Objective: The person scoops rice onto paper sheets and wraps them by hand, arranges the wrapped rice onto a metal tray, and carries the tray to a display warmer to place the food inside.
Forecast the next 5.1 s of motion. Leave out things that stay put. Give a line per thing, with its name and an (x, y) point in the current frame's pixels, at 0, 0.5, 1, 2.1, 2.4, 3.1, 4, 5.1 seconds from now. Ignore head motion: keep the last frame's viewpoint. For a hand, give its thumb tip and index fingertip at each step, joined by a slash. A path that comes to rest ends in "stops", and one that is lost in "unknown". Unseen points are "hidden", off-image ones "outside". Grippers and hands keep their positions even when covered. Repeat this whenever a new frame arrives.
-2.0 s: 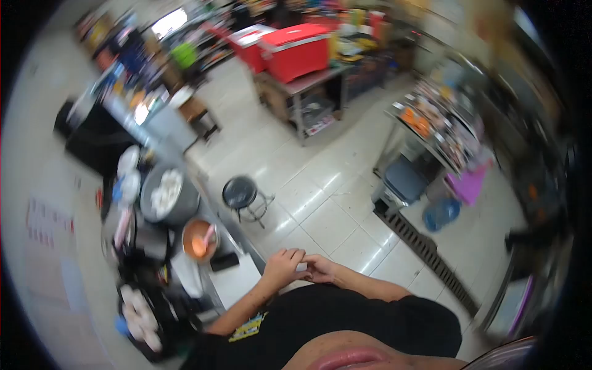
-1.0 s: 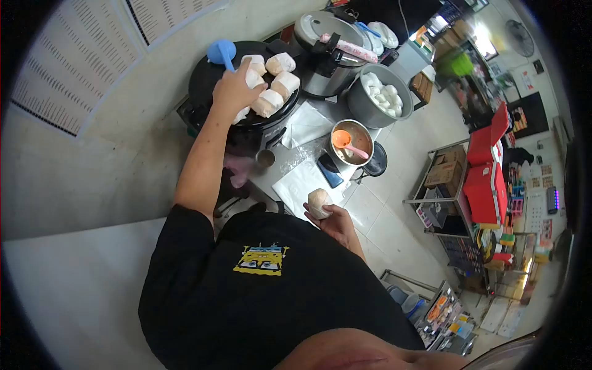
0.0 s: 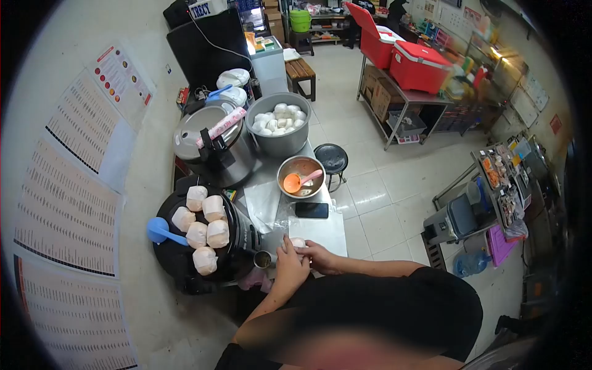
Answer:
bunch of paper-wrapped rice portions: (298, 246) (317, 281) (331, 275) (323, 277) (336, 291) (344, 279) (377, 263) (443, 202)
paper-wrapped rice portion: (204, 260) (204, 260) (204, 260) (204, 260) (203, 251) (245, 272) (370, 256) (453, 190)
paper-wrapped rice portion: (218, 233) (218, 233) (226, 231) (321, 268) hidden hidden hidden hidden
left hand: (307, 255)/(283, 234) (235, 235)/(215, 218) (237, 234)/(233, 222) (334, 284)/(316, 258) (235, 251)/(210, 239) (244, 266)/(245, 254) (376, 260)/(375, 245) (466, 188)/(456, 192)
right hand: (296, 247)/(293, 244) (315, 289)/(308, 280) (327, 277)/(319, 272) (324, 263)/(310, 264) (328, 300)/(322, 289) (343, 269)/(330, 275) (385, 246)/(376, 251) (451, 192)/(442, 203)

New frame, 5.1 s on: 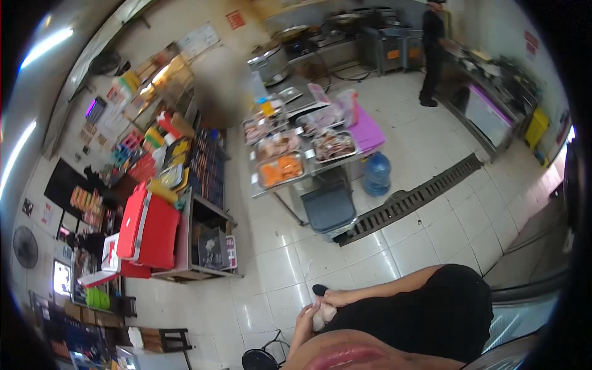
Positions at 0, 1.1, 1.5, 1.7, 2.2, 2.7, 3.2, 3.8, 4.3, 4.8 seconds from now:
bunch of paper-wrapped rice portions: (327, 310) (177, 172) (178, 145) (182, 131) (196, 99) (197, 88) (201, 82) (198, 85) (180, 97) (174, 92)
paper-wrapped rice portion: (317, 320) (160, 179) (169, 153) (177, 138) (187, 103) (189, 91) (195, 85) (191, 88) (181, 99) (180, 100)
left hand: (318, 300)/(317, 301) (164, 187)/(171, 185) (175, 152)/(181, 152) (181, 136)/(188, 136) (192, 104)/(197, 105) (193, 91)/(196, 94) (199, 84)/(200, 88) (191, 90)/(194, 92) (181, 101)/(182, 106) (181, 102)/(181, 107)
right hand: (314, 299)/(326, 304) (175, 167)/(175, 171) (176, 141)/(179, 144) (180, 127)/(185, 129) (195, 96)/(198, 99) (197, 85)/(198, 88) (202, 80)/(202, 84) (198, 83)/(196, 89) (180, 95)/(176, 100) (175, 89)/(170, 93)

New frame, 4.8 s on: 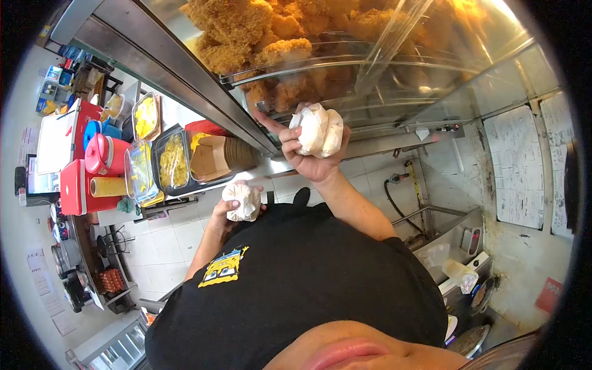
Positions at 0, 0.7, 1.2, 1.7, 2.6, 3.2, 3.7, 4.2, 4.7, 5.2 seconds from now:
bunch of paper-wrapped rice portions: (317, 130) (394, 147) (363, 158) (361, 127) (387, 130) (427, 117) (429, 120) (367, 136) (286, 168) (342, 162)
paper-wrapped rice portion: (242, 201) (280, 196) (304, 192) (304, 191) (280, 189) (282, 194) (289, 229) (214, 258) (185, 257) (189, 260)
sliding glass warmer door: (310, 60) (397, 77) (433, 124) (433, 124) (433, 124) (441, 87) (458, 61) (423, 61) (351, 100) (384, 106)
left hand: (236, 202)/(246, 180) (277, 195)/(288, 177) (304, 187)/(305, 179) (303, 183)/(303, 178) (275, 184)/(285, 175) (276, 190)/(284, 179) (280, 229)/(286, 206) (205, 263)/(207, 239) (177, 259)/(179, 242) (176, 262)/(181, 239)
right hand: (354, 122)/(313, 101) (417, 151)/(396, 120) (364, 161)/(360, 142) (359, 128)/(360, 115) (384, 131)/(387, 115) (431, 129)/(443, 95) (433, 135)/(437, 86) (376, 141)/(373, 100) (296, 173)/(288, 129) (372, 163)/(344, 122)

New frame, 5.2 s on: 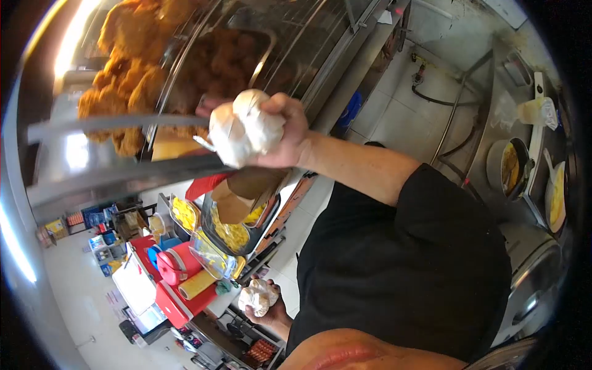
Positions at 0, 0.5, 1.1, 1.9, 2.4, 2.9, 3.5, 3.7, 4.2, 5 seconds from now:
bunch of paper-wrapped rice portions: (245, 128) (246, 121) (257, 78) (223, 96) hidden hidden (213, 346) (220, 356) outside outside
paper-wrapped rice portion: (258, 297) (273, 258) (285, 234) (289, 281) (250, 315) (231, 318) (234, 354) (240, 359) outside outside
sliding glass warmer door: (213, 60) (247, 18) (205, 6) (189, 28) hidden hidden hidden hidden hidden hidden
left hand: (246, 305)/(243, 284) (254, 269)/(254, 241) (266, 247)/(265, 216) (285, 291)/(277, 275) (246, 321)/(240, 314) (226, 321)/(223, 315) (230, 356)/(233, 353) (236, 360)/(239, 358) outside outside
right hand: (267, 100)/(214, 103) (263, 104)/(207, 105) (279, 61)/(210, 80) (212, 82)/(196, 68) (211, 133)/(217, 139) (201, 274)/(209, 272) (206, 346)/(217, 348) (215, 357)/(224, 359) outside outside

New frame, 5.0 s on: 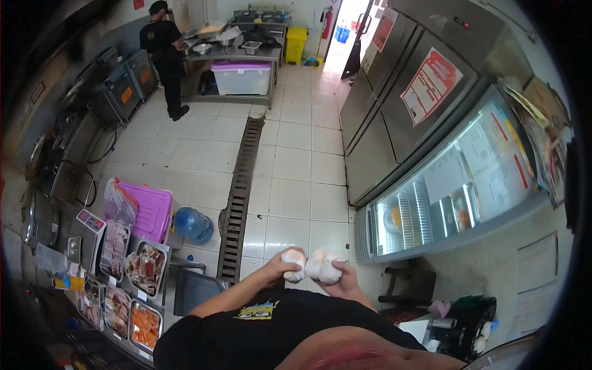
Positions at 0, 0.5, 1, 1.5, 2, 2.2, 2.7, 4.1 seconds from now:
bunch of paper-wrapped rice portions: (324, 267) (350, 144) (325, 76) (339, 48) (341, 34) (345, 33) (357, 34) (341, 25)
paper-wrapped rice portion: (293, 265) (331, 143) (313, 74) (331, 45) (336, 27) (340, 27) (355, 31) (345, 28)
left hand: (301, 266)/(304, 253) (338, 142)/(338, 139) (318, 73)/(314, 74) (334, 46)/(333, 44) (338, 24)/(340, 26) (342, 24)/(345, 26) (369, 55)/(368, 57) (378, 87)/(381, 89)
right hand: (334, 259)/(319, 251) (356, 137)/(342, 139) (331, 73)/(318, 72) (346, 48)/(336, 46) (345, 35)/(337, 31) (349, 35)/(343, 31) (358, 35)/(359, 34) (338, 22)/(341, 26)

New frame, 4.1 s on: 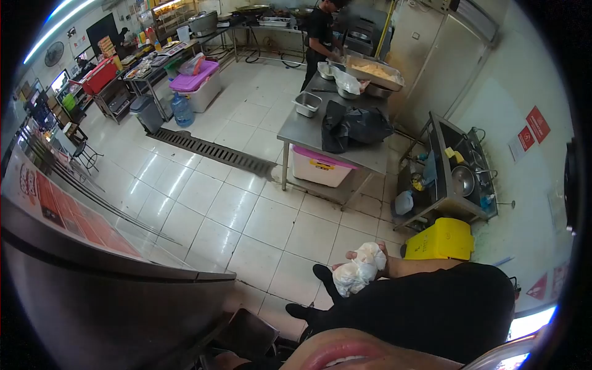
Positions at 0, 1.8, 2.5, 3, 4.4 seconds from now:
bunch of paper-wrapped rice portions: (365, 263) (202, 86) (146, 77) (116, 82) (58, 122)
paper-wrapped rice portion: (348, 278) (191, 92) (141, 84) (112, 88) (56, 127)
rectangular metal tray: hidden (161, 140) (108, 134) (88, 132) (64, 167)
left hand: (217, 346)/(214, 352) (159, 133)/(158, 143) (162, 178)/(167, 185) (92, 124)/(91, 126) (57, 125)/(54, 131)
right hand: (382, 248)/(355, 257) (211, 78)/(197, 86) (149, 71)/(142, 79) (119, 76)/(114, 83) (59, 119)/(57, 125)

